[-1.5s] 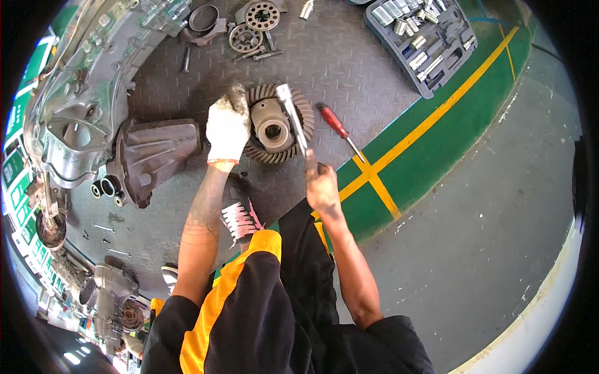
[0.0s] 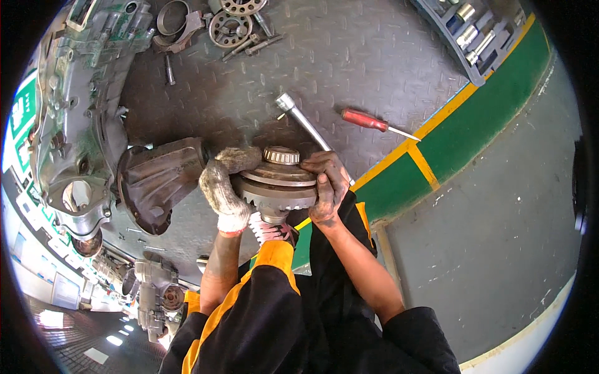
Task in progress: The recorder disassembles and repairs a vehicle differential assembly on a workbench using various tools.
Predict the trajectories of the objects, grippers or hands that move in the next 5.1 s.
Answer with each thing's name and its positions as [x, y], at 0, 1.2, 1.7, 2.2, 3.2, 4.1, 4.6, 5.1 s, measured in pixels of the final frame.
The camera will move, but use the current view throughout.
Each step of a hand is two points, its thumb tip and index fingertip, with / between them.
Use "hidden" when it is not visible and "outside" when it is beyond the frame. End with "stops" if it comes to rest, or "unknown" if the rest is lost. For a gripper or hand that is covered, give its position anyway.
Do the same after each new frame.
differential assembly with ring gear: [277, 184] [265, 165] [262, 163] [264, 163] [260, 162] [264, 157] [266, 170] [273, 182]
chrome socket wrench handle: [309, 128] [337, 117] [453, 240] [335, 205] [364, 181] [353, 190] [357, 154] [369, 214]
left hand: [232, 178]/[219, 159] [240, 184]/[244, 164] [254, 183]/[238, 163] [247, 180]/[241, 165] [208, 190]/[200, 158] [200, 184]/[213, 152] [270, 193]/[240, 155] [283, 208]/[256, 174]
right hand: [321, 174]/[309, 166] [351, 158]/[361, 149] [402, 271]/[380, 265] [344, 241]/[346, 247] [355, 225]/[345, 241] [331, 232]/[329, 237] [363, 191]/[358, 203] [373, 242]/[368, 254]

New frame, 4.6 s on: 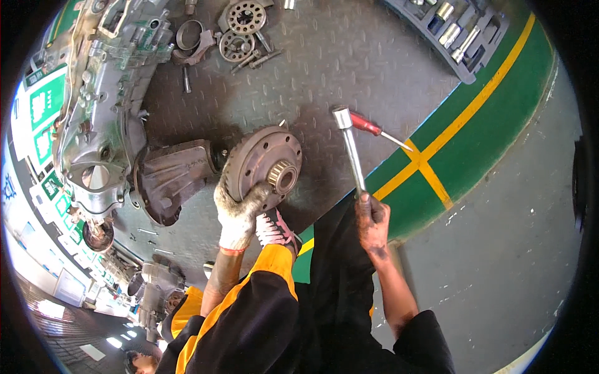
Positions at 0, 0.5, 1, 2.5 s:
differential assembly with ring gear: [265, 168] [273, 182] [254, 168] [260, 147]
chrome socket wrench handle: [354, 157] [370, 220] [338, 183] [336, 170]
left hand: [267, 188]/[243, 154] [282, 207]/[257, 173] [249, 195]/[222, 162] [223, 154]/[246, 137]
right hand: [360, 193]/[357, 207] [374, 248]/[370, 261] [342, 219]/[338, 237] [361, 199]/[361, 210]

